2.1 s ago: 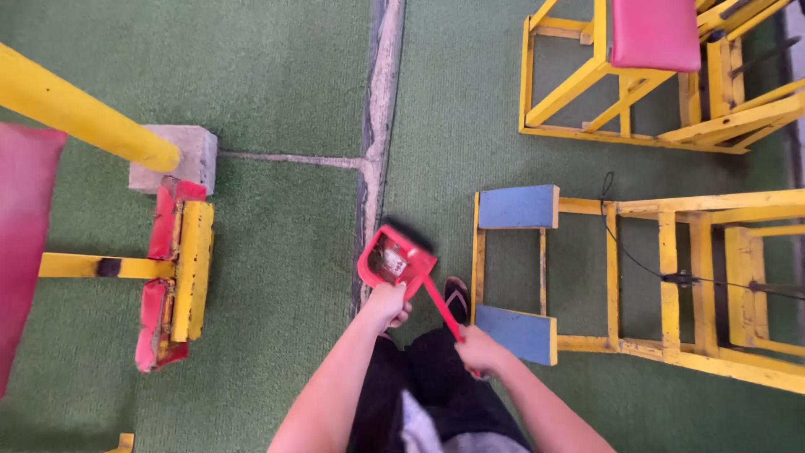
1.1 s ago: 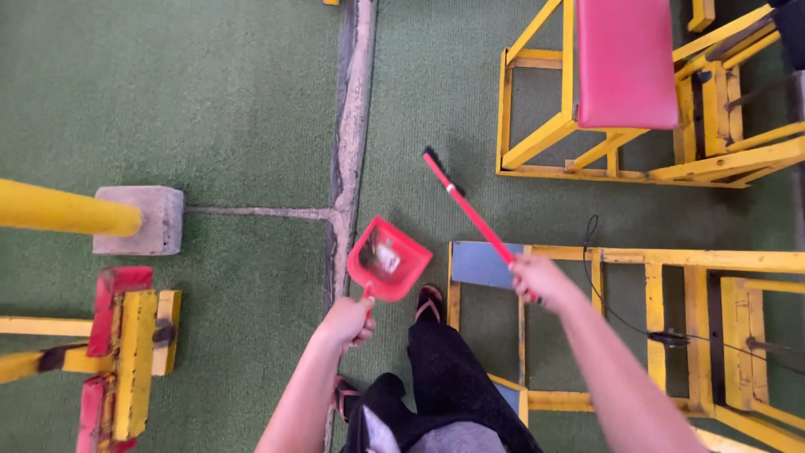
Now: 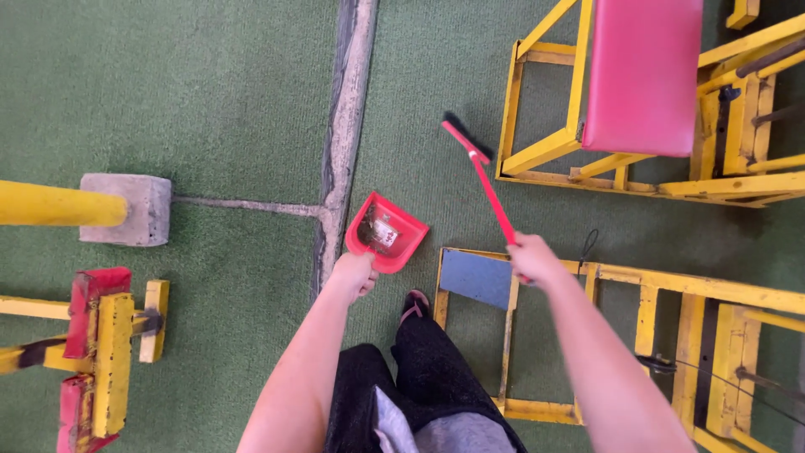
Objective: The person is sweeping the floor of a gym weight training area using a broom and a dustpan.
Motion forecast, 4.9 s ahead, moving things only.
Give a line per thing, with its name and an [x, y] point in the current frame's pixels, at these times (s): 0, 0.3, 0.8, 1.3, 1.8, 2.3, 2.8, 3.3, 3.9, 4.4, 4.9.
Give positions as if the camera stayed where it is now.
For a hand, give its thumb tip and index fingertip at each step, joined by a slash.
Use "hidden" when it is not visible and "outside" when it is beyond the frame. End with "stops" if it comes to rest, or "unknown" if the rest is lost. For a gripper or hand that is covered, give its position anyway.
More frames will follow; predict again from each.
red long-handled dustpan: [385, 234] [382, 228] [385, 205] [357, 175] [367, 165] [353, 142] [360, 157] [377, 157] [362, 163] [372, 153] [371, 101]
red broom with black bristles: [485, 185] [439, 251] [503, 224] [395, 227] [431, 186] [442, 135] [429, 173] [440, 118] [394, 97] [422, 166] [479, 92]
left hand: [372, 256]/[373, 264] [371, 251]/[372, 261] [370, 231]/[367, 241] [364, 200]/[357, 218] [345, 184]/[342, 195] [335, 177]/[332, 189] [341, 183]/[337, 198] [352, 183]/[354, 196] [352, 184]/[357, 194] [348, 169]/[354, 181] [351, 117]/[350, 129]
right hand: [510, 248]/[504, 242] [461, 321]/[462, 305] [525, 295]/[514, 290] [394, 289]/[394, 288] [467, 253]/[466, 247] [439, 199]/[439, 197] [483, 206]/[472, 198] [467, 174]/[466, 180] [444, 130]/[432, 133] [479, 201]/[463, 189] [530, 143]/[530, 137]

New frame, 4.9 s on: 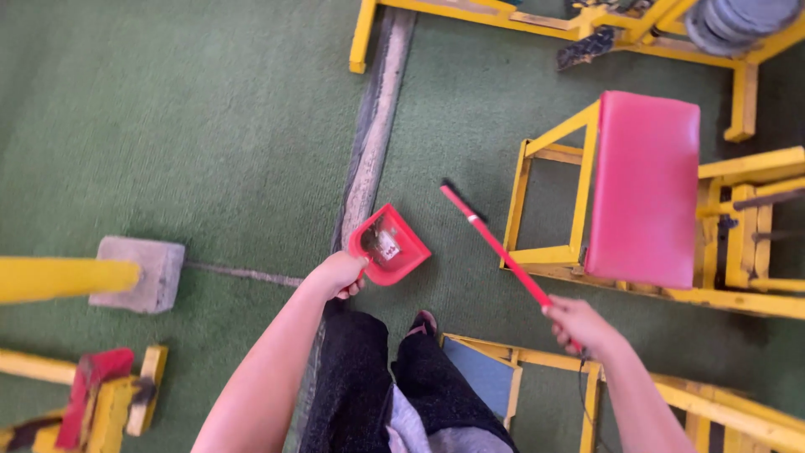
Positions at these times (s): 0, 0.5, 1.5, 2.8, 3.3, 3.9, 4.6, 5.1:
red long-handled dustpan: [387, 247] [391, 212] [457, 215] [567, 272] [576, 287] [576, 283] [605, 293] [633, 351]
red broom with black bristles: [496, 245] [438, 250] [483, 272] [582, 299] [686, 338] [566, 316] [616, 378] outside
left hand: [367, 262]/[365, 273] [383, 221]/[376, 243] [426, 222]/[410, 237] [537, 265]/[516, 275] [535, 284]/[516, 294] [543, 282]/[517, 292] [480, 293]/[465, 304] [531, 334]/[509, 346]
right hand: [547, 311]/[546, 295] [444, 323]/[438, 288] [510, 364]/[508, 339] [524, 351]/[537, 338] [664, 401]/[643, 395] [529, 363]/[528, 360] outside/[595, 431] outside

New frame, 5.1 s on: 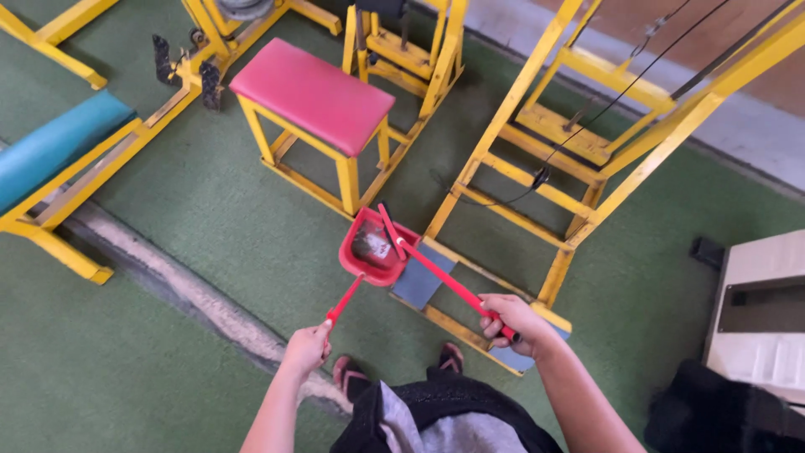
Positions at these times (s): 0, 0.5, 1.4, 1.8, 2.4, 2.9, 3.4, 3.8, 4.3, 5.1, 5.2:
red long-handled dustpan: [376, 249] [382, 228] [392, 194] [388, 181] [398, 159] [416, 108] [434, 96] [415, 116] [438, 125] [424, 130] [417, 132]
red broom with black bristles: [435, 271] [459, 246] [437, 195] [430, 177] [432, 121] [473, 85] [479, 84] [468, 95] [472, 137] [469, 132] [469, 125]
left hand: [328, 320]/[331, 341] [346, 287]/[344, 315] [368, 208]/[363, 229] [369, 193]/[367, 210] [378, 163]/[381, 177] [401, 134]/[401, 153] [424, 96]/[427, 113] [425, 120]/[430, 137] [436, 122]/[442, 132] [426, 133]/[431, 142] [420, 136]/[424, 145]
right hand: [483, 305]/[475, 298] [511, 282]/[495, 273] [463, 244]/[459, 236] [454, 215]/[451, 211] [462, 145]/[457, 145] [503, 107]/[498, 109] [500, 115]/[493, 116] [485, 134]/[484, 131] [512, 163]/[501, 161] [515, 148]/[504, 154] [521, 136]/[508, 143]

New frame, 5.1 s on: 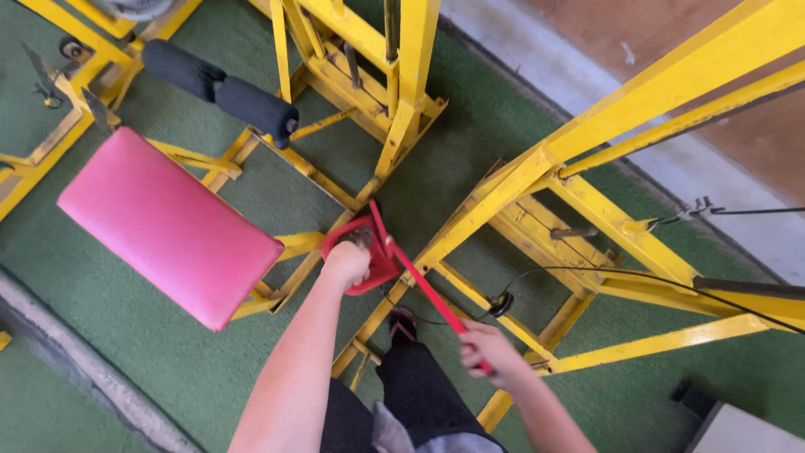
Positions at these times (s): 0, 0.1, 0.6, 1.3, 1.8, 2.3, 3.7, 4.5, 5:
red long-handled dustpan: [362, 252] [353, 250] [329, 233] [351, 241] [303, 261] [282, 299] outside outside outside
red broom with black bristles: [418, 277] [416, 274] [417, 189] [420, 258] [346, 315] [333, 332] outside outside outside
left hand: [363, 256]/[366, 272] [355, 257]/[357, 272] [334, 240]/[334, 259] [366, 252]/[367, 270] [333, 275]/[330, 294] [265, 320]/[266, 349] outside outside outside
right hand: [462, 336]/[455, 319] [472, 329]/[463, 313] [416, 248]/[417, 238] [448, 334]/[447, 314] [354, 388]/[355, 354] [362, 419]/[368, 382] outside outside outside

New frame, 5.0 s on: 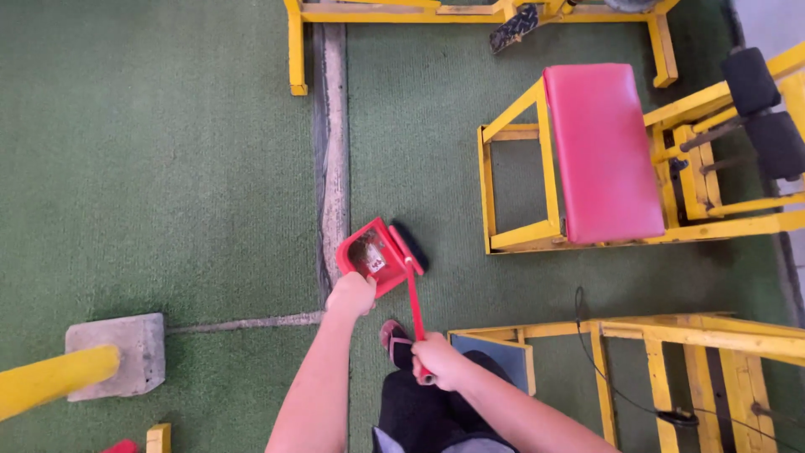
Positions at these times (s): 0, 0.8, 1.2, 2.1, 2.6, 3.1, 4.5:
red long-handled dustpan: [375, 259] [381, 251] [361, 204] [332, 126] [344, 118] [346, 109] [339, 102]
red broom with black bristles: [413, 291] [413, 274] [418, 181] [371, 148] [403, 79] [372, 132] [367, 89]
left hand: [372, 278]/[368, 303] [364, 266]/[362, 290] [327, 225]/[328, 246] [318, 139]/[319, 162] [330, 128]/[333, 148] [336, 114]/[340, 136] [314, 120]/[311, 144]
right hand: [413, 350]/[412, 351] [425, 322]/[425, 322] [461, 238]/[454, 235] [384, 198]/[383, 189] [436, 114]/[435, 111] [398, 172]/[398, 162] [383, 131]/[382, 134]

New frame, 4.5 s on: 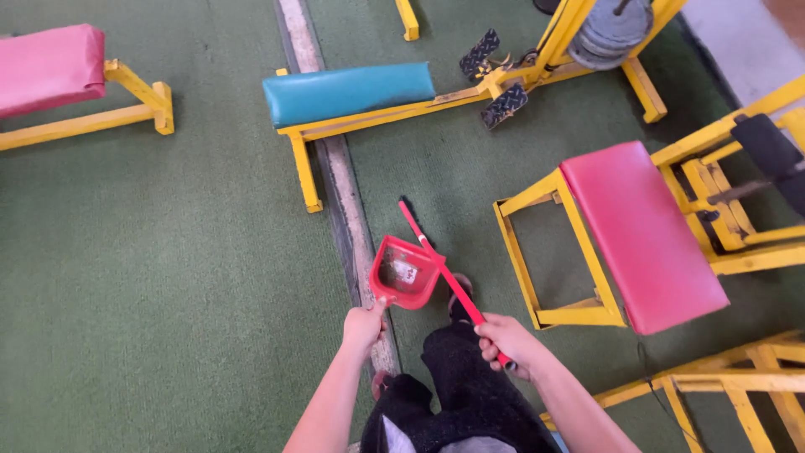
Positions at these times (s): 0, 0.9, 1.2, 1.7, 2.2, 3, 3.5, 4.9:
red long-handled dustpan: [405, 273] [383, 226] [371, 224] [371, 236] [374, 242] [366, 243] [341, 291] outside
red broom with black bristles: [447, 274] [445, 173] [421, 240] [411, 182] [422, 254] [414, 252] [396, 256] [220, 412]
left hand: [380, 298]/[381, 327] [369, 253]/[372, 274] [372, 245]/[377, 263] [372, 261]/[375, 281] [375, 259]/[380, 276] [381, 259]/[386, 279] [327, 358]/[336, 377] outside
right hand: [478, 330]/[470, 324] [461, 218]/[459, 215] [467, 298]/[457, 280] [442, 218]/[434, 218] [485, 293]/[473, 277] [462, 291]/[450, 288] [462, 276]/[463, 280] [282, 387]/[279, 380]

